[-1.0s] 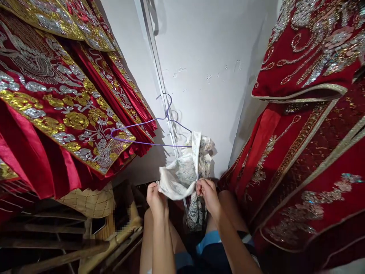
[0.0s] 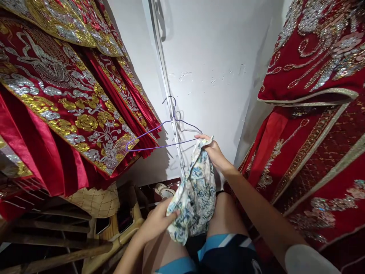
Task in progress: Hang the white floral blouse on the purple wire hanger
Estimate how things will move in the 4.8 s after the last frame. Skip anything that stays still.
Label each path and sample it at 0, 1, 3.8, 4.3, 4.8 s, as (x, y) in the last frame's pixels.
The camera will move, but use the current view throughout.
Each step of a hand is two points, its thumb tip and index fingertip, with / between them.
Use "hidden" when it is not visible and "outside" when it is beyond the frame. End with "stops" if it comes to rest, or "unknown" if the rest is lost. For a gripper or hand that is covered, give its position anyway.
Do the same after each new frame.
white floral blouse: (195, 194) (176, 180) (175, 189) (175, 176) (174, 174)
right hand: (198, 146)/(194, 143) (192, 150)/(195, 155) (202, 186)/(195, 187) (193, 177)/(192, 179) (193, 185)/(196, 193)

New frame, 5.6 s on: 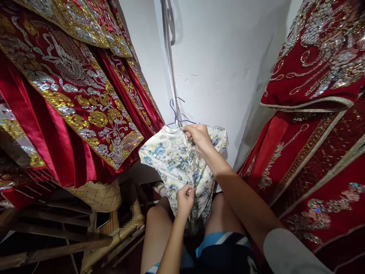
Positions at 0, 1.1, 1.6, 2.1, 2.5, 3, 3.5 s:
white floral blouse: (184, 169) (182, 163) (197, 166) (195, 203) (192, 189) (183, 177) (189, 175)
right hand: (183, 130)/(185, 135) (185, 170)/(186, 171) (203, 180)/(208, 186) unknown

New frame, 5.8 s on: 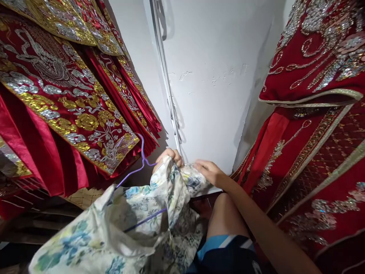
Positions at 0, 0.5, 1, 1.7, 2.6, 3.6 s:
white floral blouse: (145, 225) (180, 172) (180, 176) (177, 172) (179, 166) (182, 173)
purple wire hanger: (143, 183) (187, 124) (172, 134) (172, 131) stops
right hand: (193, 165)/(192, 169) (229, 128)/(223, 134) (222, 133)/(217, 139) (189, 187)/(190, 201) (181, 180)/(180, 193) (180, 136)/(181, 147)

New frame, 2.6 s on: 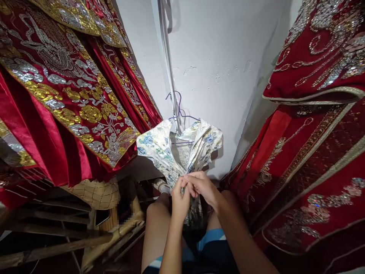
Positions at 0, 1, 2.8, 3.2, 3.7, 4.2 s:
white floral blouse: (181, 161) (185, 168) (189, 173) (198, 203) (203, 190) (180, 177)
left hand: (189, 183)/(190, 187) (183, 131)/(185, 134) (159, 179)/(162, 177) (190, 177)/(194, 186) (191, 189)/(185, 198) (164, 173)/(150, 183)
right hand: (184, 175)/(182, 187) (183, 132)/(184, 142) (195, 179)/(199, 188) (203, 174)/(194, 185) (205, 163)/(205, 160) (189, 140)/(186, 140)

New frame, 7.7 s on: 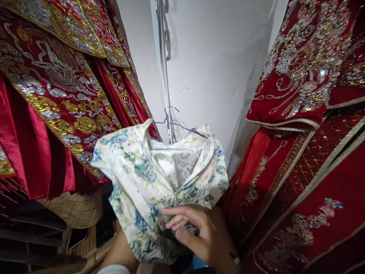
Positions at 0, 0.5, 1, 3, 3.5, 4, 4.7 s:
white floral blouse: hidden (166, 189) (164, 186) (163, 174) (179, 190) (176, 231) (169, 193)
right hand: (175, 236)/(165, 213) (188, 197)/(190, 203) (183, 198)/(182, 208) (175, 175)/(175, 182) (180, 204)/(183, 213) (171, 216)/(175, 215) (181, 151)/(179, 151)

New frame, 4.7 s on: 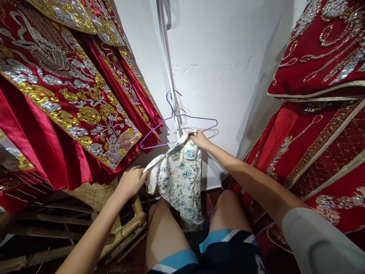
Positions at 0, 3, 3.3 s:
white floral blouse: (181, 179) (189, 167) (188, 167)
purple wire hanger: (177, 127) (184, 110) (170, 129)
right hand: (190, 137)/(187, 137) (236, 116)/(232, 124) (227, 127)/(222, 135)

